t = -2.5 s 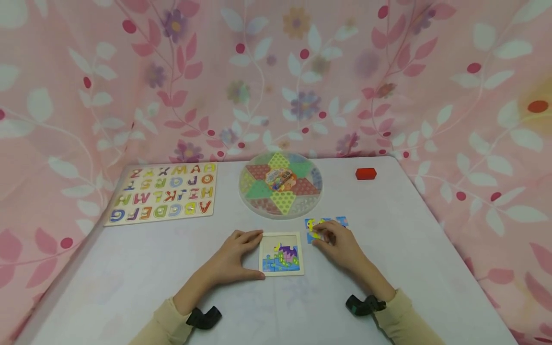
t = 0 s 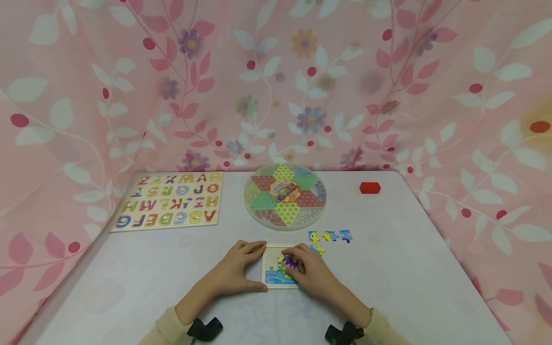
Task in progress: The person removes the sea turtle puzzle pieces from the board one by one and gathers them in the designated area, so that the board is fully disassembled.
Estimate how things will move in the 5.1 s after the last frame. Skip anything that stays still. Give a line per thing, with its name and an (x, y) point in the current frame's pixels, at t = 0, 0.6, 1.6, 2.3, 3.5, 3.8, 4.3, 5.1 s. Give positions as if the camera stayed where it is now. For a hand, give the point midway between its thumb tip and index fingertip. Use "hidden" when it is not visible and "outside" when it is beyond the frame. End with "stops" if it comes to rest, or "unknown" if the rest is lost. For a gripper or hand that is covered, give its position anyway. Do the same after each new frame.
yellow, green and purple center jigsaw piece: (284, 263) (284, 263) (333, 253) stops
right hand: (281, 264) (283, 264) (335, 255) (335, 250) (334, 252) (320, 253) (294, 264) (295, 267)

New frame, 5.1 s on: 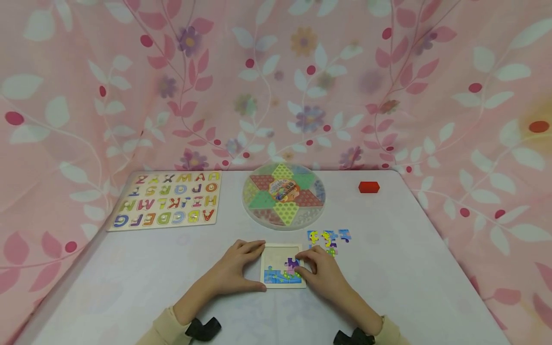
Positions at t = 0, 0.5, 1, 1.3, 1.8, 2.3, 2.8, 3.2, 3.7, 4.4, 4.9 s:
purple and pink edge jigsaw piece: (292, 264) (292, 264) (292, 263) (293, 263) (293, 264) (293, 264) (299, 257) (329, 245) (348, 248) stops
right hand: (294, 267) (293, 266) (294, 267) (294, 267) (295, 267) (294, 267) (301, 262) (331, 250) (352, 252) stops

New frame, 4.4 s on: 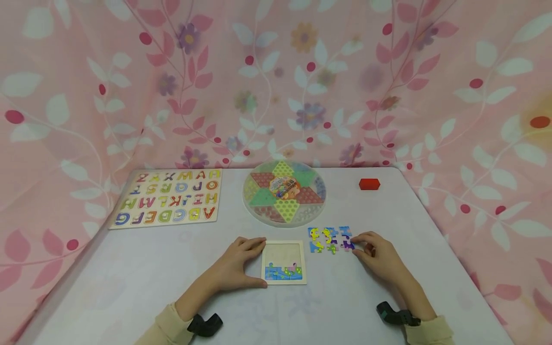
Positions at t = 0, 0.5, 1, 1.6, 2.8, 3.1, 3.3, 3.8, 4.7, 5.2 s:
right hand: (353, 249) (353, 249) (348, 244) (298, 245) (269, 274) (268, 274) (269, 275) (269, 275) (269, 275) (271, 270)

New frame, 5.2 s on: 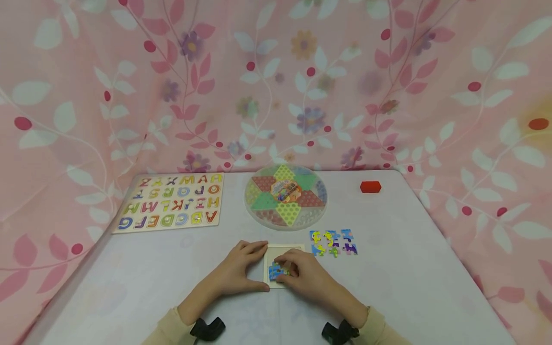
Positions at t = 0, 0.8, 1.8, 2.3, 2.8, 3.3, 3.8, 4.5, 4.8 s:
blue corner jigsaw piece: (275, 272) (320, 267) stops
right hand: (273, 273) (321, 272) (319, 272) (318, 274) (318, 273) (306, 266) (276, 276) (275, 281) (276, 281)

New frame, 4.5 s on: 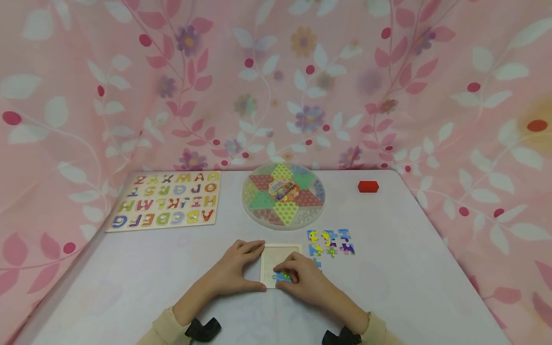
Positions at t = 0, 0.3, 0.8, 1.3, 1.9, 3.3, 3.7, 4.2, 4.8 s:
blue and green edge jigsaw piece: (282, 277) (282, 277) (282, 277) (282, 277) (281, 279) (335, 260) (335, 265) stops
right hand: (272, 281) (273, 281) (274, 282) (274, 282) (275, 284) (334, 266) stops

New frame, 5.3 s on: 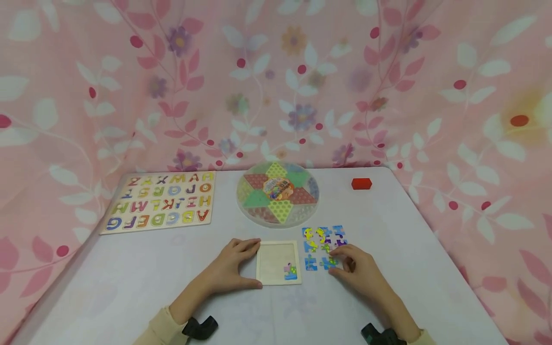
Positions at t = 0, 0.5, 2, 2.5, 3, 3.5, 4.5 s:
right hand: (327, 265) (310, 266) (290, 280) (289, 280) (289, 280) (291, 280) (286, 281)

